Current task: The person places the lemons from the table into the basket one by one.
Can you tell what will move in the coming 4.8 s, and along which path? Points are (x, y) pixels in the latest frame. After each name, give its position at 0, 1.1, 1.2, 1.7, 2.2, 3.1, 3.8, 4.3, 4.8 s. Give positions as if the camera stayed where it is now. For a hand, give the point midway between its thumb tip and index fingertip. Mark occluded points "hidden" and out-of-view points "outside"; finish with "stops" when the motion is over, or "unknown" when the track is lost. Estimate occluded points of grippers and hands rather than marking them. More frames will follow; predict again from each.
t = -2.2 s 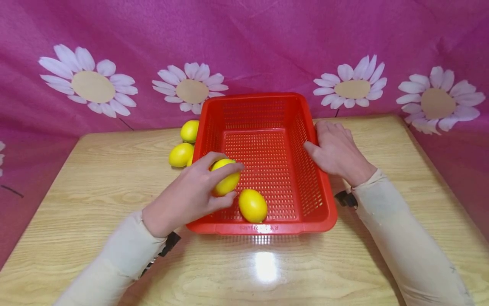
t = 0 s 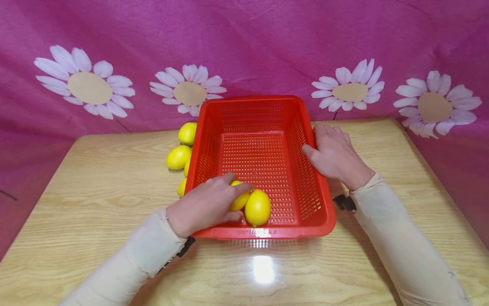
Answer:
yellow lemon: (237, 196) (236, 200) (236, 201) (236, 203) (237, 204) (241, 205) (245, 206) (250, 206) (255, 209)
yellow lemon: (258, 207) (259, 208) (260, 208) (261, 209) (261, 209) (266, 209) (272, 209) (278, 209) (283, 209)

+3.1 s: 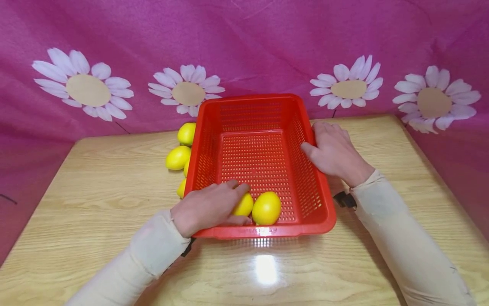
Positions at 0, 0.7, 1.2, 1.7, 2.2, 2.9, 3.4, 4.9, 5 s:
yellow lemon: (241, 204) (246, 206) (250, 205) (256, 208) (250, 207) (249, 205) stops
yellow lemon: (267, 208) (272, 208) (278, 208) (284, 207) (278, 206) stops
left hand: (252, 210) (256, 209) (258, 206) (258, 205) (256, 204) (258, 202) (257, 197) (253, 187) (254, 187)

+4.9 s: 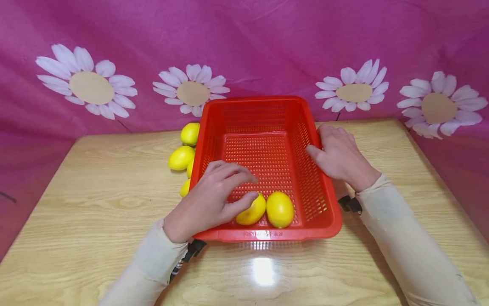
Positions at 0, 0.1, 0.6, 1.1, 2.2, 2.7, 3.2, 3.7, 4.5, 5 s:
left hand: (259, 190) (259, 189) (255, 186) (232, 170) (195, 155) (195, 165) (198, 170) (206, 179) (207, 185) (208, 189)

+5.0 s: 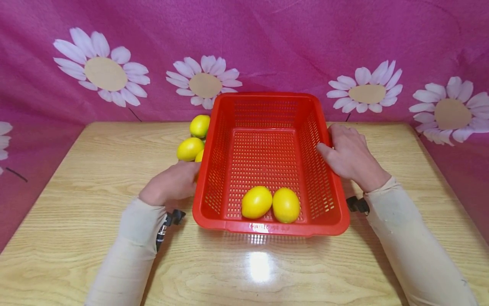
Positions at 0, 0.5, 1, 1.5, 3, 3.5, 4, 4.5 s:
yellow lemon with green tip: hidden hidden hidden hidden (195, 173) (194, 169) (192, 166) (191, 162)

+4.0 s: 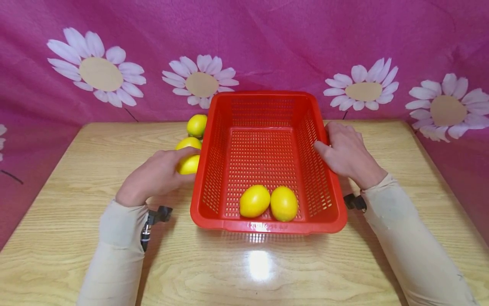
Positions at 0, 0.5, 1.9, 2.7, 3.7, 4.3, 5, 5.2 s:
yellow lemon with green tip: (189, 166) (189, 162) (181, 150) (185, 146) (199, 148) (209, 154) (217, 159) (224, 162)
left hand: (210, 167) (207, 162) (198, 148) (201, 144) (216, 146) (225, 152) (235, 160) (240, 165)

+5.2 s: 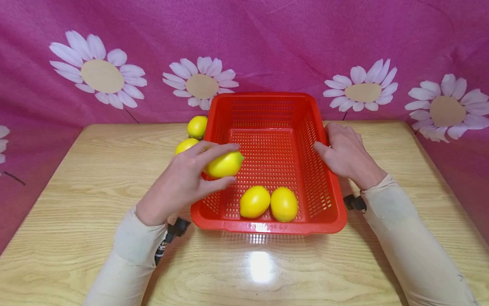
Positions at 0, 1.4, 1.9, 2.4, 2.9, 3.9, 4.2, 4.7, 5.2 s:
yellow lemon: (255, 201) (255, 201) (255, 201) (255, 201) (255, 201) (261, 201) (261, 201) (267, 197) (263, 198)
yellow lemon with green tip: (224, 163) (239, 178) (240, 183) (240, 188) (240, 190) (237, 195) (237, 196) (239, 204) (238, 205)
yellow lemon: (284, 205) (284, 205) (284, 205) (284, 205) (284, 205) (288, 204) (289, 204) (294, 206) (291, 204)
left hand: (240, 165) (252, 183) (252, 187) (252, 192) (252, 195) (248, 199) (248, 200) stops

